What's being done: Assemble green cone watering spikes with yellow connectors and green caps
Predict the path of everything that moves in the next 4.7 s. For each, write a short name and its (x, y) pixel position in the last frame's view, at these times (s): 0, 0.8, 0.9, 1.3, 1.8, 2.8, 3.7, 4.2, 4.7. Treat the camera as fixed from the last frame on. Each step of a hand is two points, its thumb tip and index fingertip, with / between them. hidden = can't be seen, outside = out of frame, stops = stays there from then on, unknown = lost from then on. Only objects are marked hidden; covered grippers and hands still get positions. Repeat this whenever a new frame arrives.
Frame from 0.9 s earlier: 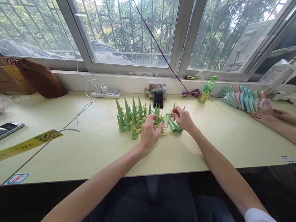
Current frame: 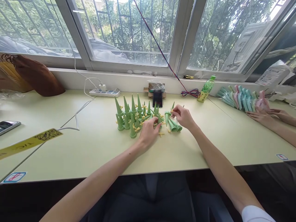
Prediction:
green cone watering spike: (156, 123) (152, 115) (152, 115) (152, 115) (154, 117) stops
yellow T-shaped connector: (172, 111) (162, 116) stops
left hand: (162, 124)/(161, 125) (156, 115)/(154, 115) (155, 115)/(154, 116) (156, 116)/(154, 117) (159, 117)/(157, 118) (160, 118)/(158, 118) (161, 119)/(159, 120) (159, 117)/(159, 118) (159, 117)/(158, 115)
right hand: (171, 112)/(174, 113) (165, 117)/(166, 116) (165, 116)/(164, 117) (164, 116)/(163, 117) (164, 117)/(162, 118) (161, 118)/(163, 121) (161, 119)/(162, 119) (162, 118)/(162, 118) (163, 117)/(162, 117)

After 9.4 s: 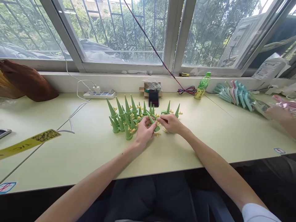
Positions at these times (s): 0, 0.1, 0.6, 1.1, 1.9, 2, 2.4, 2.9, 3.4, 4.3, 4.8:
left hand: (159, 122)/(155, 121) (159, 122)/(155, 121) (159, 122)/(155, 120) (156, 121)/(154, 120) (157, 122)/(154, 121) (157, 122)/(154, 120) (158, 120)/(154, 120) (156, 119)/(154, 120) (161, 123)/(156, 119) (165, 133)/(167, 136) (166, 136)/(167, 139)
right hand: (158, 119)/(166, 124) (158, 119)/(166, 124) (157, 119)/(166, 125) (158, 120)/(163, 125) (158, 120)/(165, 125) (158, 119)/(164, 125) (158, 119)/(164, 125) (157, 120)/(162, 126) (156, 119)/(158, 121) (162, 110)/(160, 110) (161, 111)/(161, 114)

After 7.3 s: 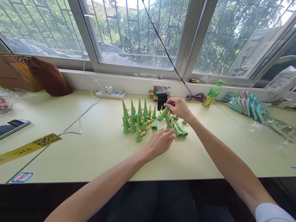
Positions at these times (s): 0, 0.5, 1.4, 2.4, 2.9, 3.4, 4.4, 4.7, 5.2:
green cone watering spike: (183, 131) (183, 131) (183, 131) (183, 131) (183, 131) (183, 131) (176, 129) (176, 130) (179, 125)
green cone watering spike: (178, 131) (178, 131) (178, 131) (178, 131) (178, 131) (178, 131) (169, 126) stops
left hand: (174, 136)/(176, 135) (173, 136)/(173, 135) (172, 137)/(173, 138) (186, 162)/(175, 164) (178, 144)/(172, 151) (176, 143)/(173, 149) (171, 123)/(168, 123) (169, 122)/(167, 123) (168, 122)/(165, 124)
right hand: (163, 104)/(166, 108) (166, 99)/(168, 104) (162, 109)/(161, 111) (177, 116)/(179, 121) (178, 124)/(180, 127) (181, 127)/(181, 125) (174, 121)/(175, 123) (173, 128)/(174, 124) (176, 121)/(177, 121)

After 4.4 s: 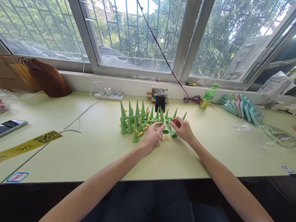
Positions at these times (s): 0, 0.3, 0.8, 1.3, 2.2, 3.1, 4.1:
green cone watering spike: (173, 131) (173, 132) (176, 126) (173, 126) (175, 124) (175, 126) (173, 123)
right hand: (170, 123)/(172, 124) (170, 129)/(171, 126) (173, 123)/(174, 123) (172, 121)/(174, 120) (173, 122)/(171, 121) (173, 129)/(171, 131) (177, 118)/(175, 115)

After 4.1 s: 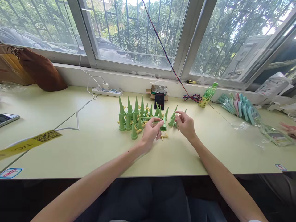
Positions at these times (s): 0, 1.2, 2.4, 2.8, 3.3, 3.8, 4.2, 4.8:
green cone watering spike: (163, 125) (159, 114) (168, 125) (165, 123) (161, 123) (160, 123) (162, 124) (162, 125)
yellow T-shaped connector: (164, 137) (163, 135) hidden (167, 121) (165, 123) stops
left hand: (164, 121)/(162, 122) (162, 119)/(160, 118) (170, 131)/(170, 128) (169, 127)/(167, 128) (163, 121)/(162, 126) (164, 121)/(161, 127) (166, 123)/(161, 128) (167, 124)/(160, 128)
right hand: (176, 116)/(175, 113) (161, 136)/(162, 136) (169, 127)/(166, 126) (168, 121)/(165, 120) (167, 122)/(166, 122) (166, 124)/(166, 123) (166, 123)/(167, 123) (166, 122)/(169, 125)

